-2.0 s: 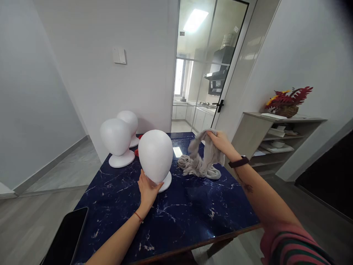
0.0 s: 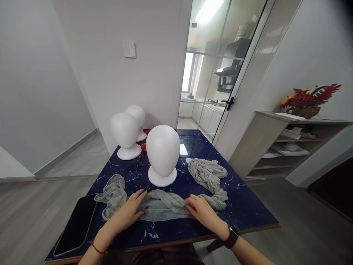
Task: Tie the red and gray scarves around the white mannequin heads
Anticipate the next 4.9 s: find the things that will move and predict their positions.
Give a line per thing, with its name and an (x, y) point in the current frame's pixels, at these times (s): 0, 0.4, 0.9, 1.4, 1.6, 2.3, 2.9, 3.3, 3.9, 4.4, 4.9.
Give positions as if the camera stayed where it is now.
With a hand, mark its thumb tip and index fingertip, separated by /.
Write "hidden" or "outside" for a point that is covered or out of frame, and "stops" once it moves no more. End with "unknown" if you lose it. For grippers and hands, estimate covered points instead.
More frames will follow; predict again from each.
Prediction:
gray scarf: (165, 205) (170, 203) (165, 163) (175, 207) (176, 203) (185, 187) (187, 203) (181, 172) (176, 114) (189, 166) (176, 184)
left hand: (140, 210)/(149, 192) (137, 205)/(142, 208) (91, 175)/(97, 161) (115, 202)/(129, 191) (130, 214)/(136, 196) (150, 217)/(153, 210) (165, 221)/(172, 186) (125, 185)/(130, 196) (125, 134)/(126, 136) (137, 170)/(137, 165) (160, 179)/(165, 180)
right hand: (187, 204)/(184, 201) (202, 192)/(198, 197) (239, 158)/(231, 154) (225, 180)/(220, 174) (195, 192)/(190, 181) (209, 172)/(203, 172) (193, 185)/(189, 189) (216, 156)/(205, 157) unknown

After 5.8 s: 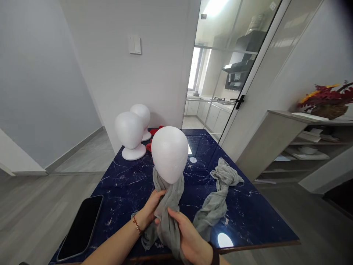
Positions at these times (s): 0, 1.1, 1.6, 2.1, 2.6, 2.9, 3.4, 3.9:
gray scarf: (174, 206) (167, 213) (213, 204) (183, 154) (174, 194) (183, 193) (197, 208) (216, 171)
right hand: (168, 206)/(163, 211) (169, 235)/(160, 242) unknown

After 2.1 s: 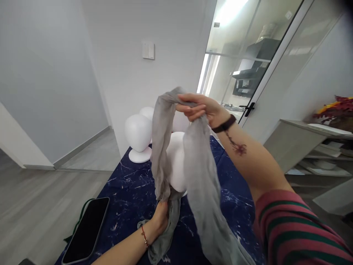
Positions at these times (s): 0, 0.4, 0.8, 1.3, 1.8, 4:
gray scarf: (194, 162) (182, 203) (191, 203) (207, 221) (228, 182) (186, 217)
right hand: (189, 103)/(185, 110) (197, 129)/(201, 132) (228, 163)/(228, 169) (301, 191)/(280, 187) (253, 164)/(246, 159) outside/(168, 218)

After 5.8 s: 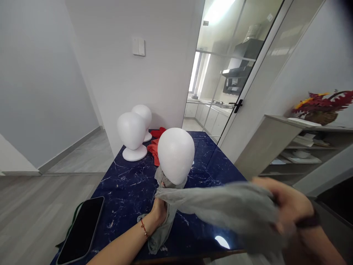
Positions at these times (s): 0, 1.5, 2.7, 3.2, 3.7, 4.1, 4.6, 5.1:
gray scarf: (199, 202) (180, 200) (173, 204) (173, 204) (173, 201) (174, 201) (181, 202) (183, 199)
right hand: (277, 233)/(263, 214) (181, 207)/(178, 205) (178, 201)/(176, 205) (176, 209)/(174, 204) (180, 201)/(176, 198) (182, 202)/(181, 193) (181, 197)/(181, 194) (183, 192)/(180, 188)

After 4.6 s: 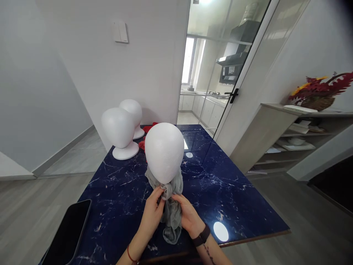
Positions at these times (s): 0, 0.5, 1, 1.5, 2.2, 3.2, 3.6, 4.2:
gray scarf: (171, 200) (174, 196) (168, 199) (168, 195) (162, 186) (168, 193) (169, 197) (167, 199)
left hand: (165, 195)/(169, 187) (166, 196)/(171, 195) (156, 198)/(154, 195) (157, 197)/(157, 190) (140, 205)/(141, 203) (170, 196)/(167, 195) (167, 196)/(161, 194) (148, 187)/(143, 178)
right hand: (171, 196)/(171, 192) (173, 190)/(171, 185) (174, 189)/(172, 187) (176, 208)/(175, 191) (185, 178)/(186, 177) (171, 206)/(171, 206) (175, 201)/(178, 192) (189, 177)/(185, 173)

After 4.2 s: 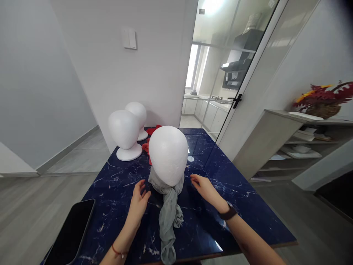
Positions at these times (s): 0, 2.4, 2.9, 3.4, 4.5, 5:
white mannequin head: (168, 157) hidden hidden (199, 119) stops
gray scarf: (169, 202) hidden hidden (196, 137) stops
coral red scarf: (146, 149) (146, 149) (146, 149) (146, 149) (190, 163) (192, 161)

